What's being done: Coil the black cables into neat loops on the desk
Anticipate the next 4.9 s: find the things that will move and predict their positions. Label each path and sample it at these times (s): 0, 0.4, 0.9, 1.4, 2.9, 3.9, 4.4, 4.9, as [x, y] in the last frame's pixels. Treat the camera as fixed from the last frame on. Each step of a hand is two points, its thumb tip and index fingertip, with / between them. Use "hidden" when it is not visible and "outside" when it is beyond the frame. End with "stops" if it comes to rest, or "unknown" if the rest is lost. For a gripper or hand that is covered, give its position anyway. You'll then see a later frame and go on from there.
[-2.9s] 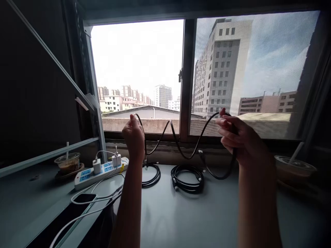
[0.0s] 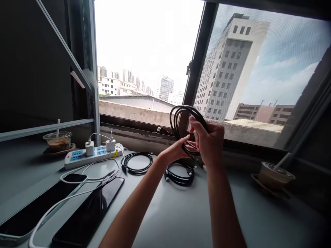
black cable: [189, 131] [183, 132] [184, 141] [199, 139] [169, 133] [183, 141] [191, 156] [183, 167]
left hand: [188, 135]/[194, 145] [169, 124]/[168, 137] [173, 122]/[173, 130] [188, 113]/[186, 111] [159, 111]/[155, 115] [182, 126]/[173, 116] [175, 149]/[173, 156] [174, 165]/[170, 162]
right hand: [191, 119]/[191, 134] [187, 122]/[192, 123] [192, 120]/[189, 128] [209, 117]/[211, 116] [178, 124]/[180, 115] [191, 127]/[189, 123] [199, 148]/[196, 141] [187, 157]/[187, 157]

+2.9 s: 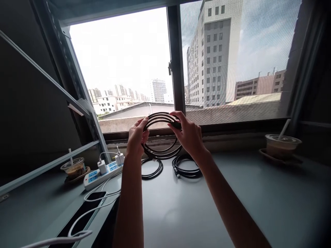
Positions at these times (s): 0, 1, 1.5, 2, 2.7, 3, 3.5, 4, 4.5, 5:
black cable: [162, 135] [178, 138] [193, 150] [190, 161] stops
left hand: [149, 118]/[147, 122] [174, 126]/[164, 119] [178, 146]/[177, 154] [182, 161]/[178, 160] [182, 162]/[177, 160] [177, 157]/[171, 163] [160, 164]/[160, 165] [163, 166]/[162, 166] [164, 167]/[163, 166] [161, 167]/[163, 163]
right hand: [170, 124]/[169, 115] [183, 123]/[181, 120] [197, 140]/[195, 134] [192, 151]/[193, 151] [191, 154]/[192, 153] [193, 151]/[193, 149] [212, 162]/[208, 164] [211, 163]/[212, 164] [215, 164]/[212, 165] [216, 165]/[213, 165]

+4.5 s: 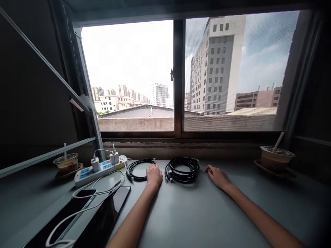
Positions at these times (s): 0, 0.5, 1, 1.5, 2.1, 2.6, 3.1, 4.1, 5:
black cable: [141, 169] [141, 169] [141, 169] [143, 171] [148, 178] [140, 196] [147, 194] [172, 194] [169, 209]
left hand: [158, 169]/[158, 169] [155, 170]/[157, 166] [159, 170]/[155, 171] [160, 168]/[156, 169] [161, 173]/[159, 173] [169, 198]/[167, 193] [172, 202]/[168, 194] [177, 209]/[173, 207] [182, 221]/[178, 229]
right hand: [210, 171]/[206, 172] [210, 172]/[207, 173] [209, 172]/[206, 172] [207, 171]/[208, 170] [216, 189]/[218, 186] [218, 196]/[220, 193] [216, 200]/[219, 198] [209, 215]/[206, 221] [208, 214]/[206, 221]

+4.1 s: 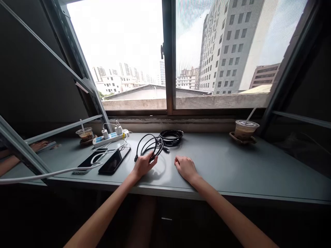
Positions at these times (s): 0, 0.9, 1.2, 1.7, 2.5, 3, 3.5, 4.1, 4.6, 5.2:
black cable: [151, 147] [151, 153] [150, 154] [141, 132] [157, 103] [159, 101] [160, 103] [169, 107] [168, 107] [152, 111]
left hand: [156, 157]/[155, 157] [158, 163]/[156, 167] [160, 163]/[154, 169] [146, 117]/[148, 120] [139, 98]/[142, 104] [125, 90]/[132, 101] [142, 93]/[149, 103] [169, 110]/[163, 121] [167, 106]/[158, 88] [139, 97]/[135, 107]
right hand: [177, 162]/[176, 165] [177, 162]/[176, 166] [175, 164]/[173, 165] [143, 132]/[147, 136] [181, 86]/[184, 80] [182, 90]/[190, 78] [165, 93]/[169, 92] [165, 99]/[169, 94] [164, 106]/[162, 98] [161, 106]/[164, 94]

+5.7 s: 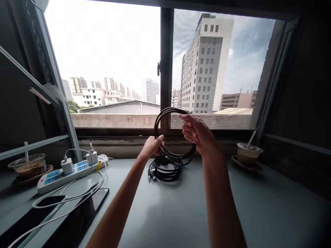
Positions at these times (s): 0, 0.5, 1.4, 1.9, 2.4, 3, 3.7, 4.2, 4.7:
black cable: [176, 134] [180, 119] [171, 126] [172, 137] [171, 137] [165, 142] [174, 141] [178, 136] [172, 132]
left hand: [166, 137]/[164, 145] [176, 131]/[183, 139] [154, 117]/[157, 125] [153, 114]/[161, 129] [154, 115]/[162, 112] [156, 115]/[149, 129] [168, 125]/[165, 127] [166, 138]/[165, 141] [165, 137]/[165, 137]
right hand: [177, 117]/[190, 127] [189, 110]/[208, 129] [178, 115]/[190, 93] [181, 115]/[179, 110] [179, 116]/[176, 111] [172, 116]/[168, 123] [177, 118]/[176, 113] [182, 116]/[182, 112] [170, 117]/[169, 113]

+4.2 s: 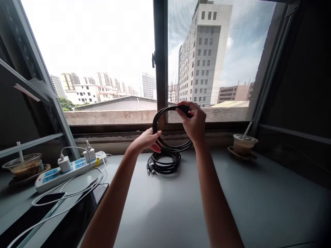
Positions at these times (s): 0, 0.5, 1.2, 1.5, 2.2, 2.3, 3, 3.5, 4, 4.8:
black cable: [174, 129] [169, 125] [163, 124] [167, 129] [167, 155] [167, 155] [167, 156] [164, 155] [166, 156] [166, 156]
left hand: [163, 132]/[161, 135] [161, 131]/[162, 131] [155, 128]/[156, 133] [158, 125]/[154, 130] [159, 152]/[156, 152] [159, 151]/[155, 151] [174, 167]/[173, 157] [175, 171]/[170, 170] [154, 156]/[154, 149] [160, 159]/[156, 150]
right hand: [178, 109]/[178, 105] [165, 110]/[164, 106] [165, 109]/[164, 106] [175, 113]/[175, 108] [174, 146]/[176, 146] [174, 147]/[175, 146] [170, 147]/[171, 145] [170, 147]/[170, 145] [176, 148]/[175, 148] [176, 159]/[174, 151]

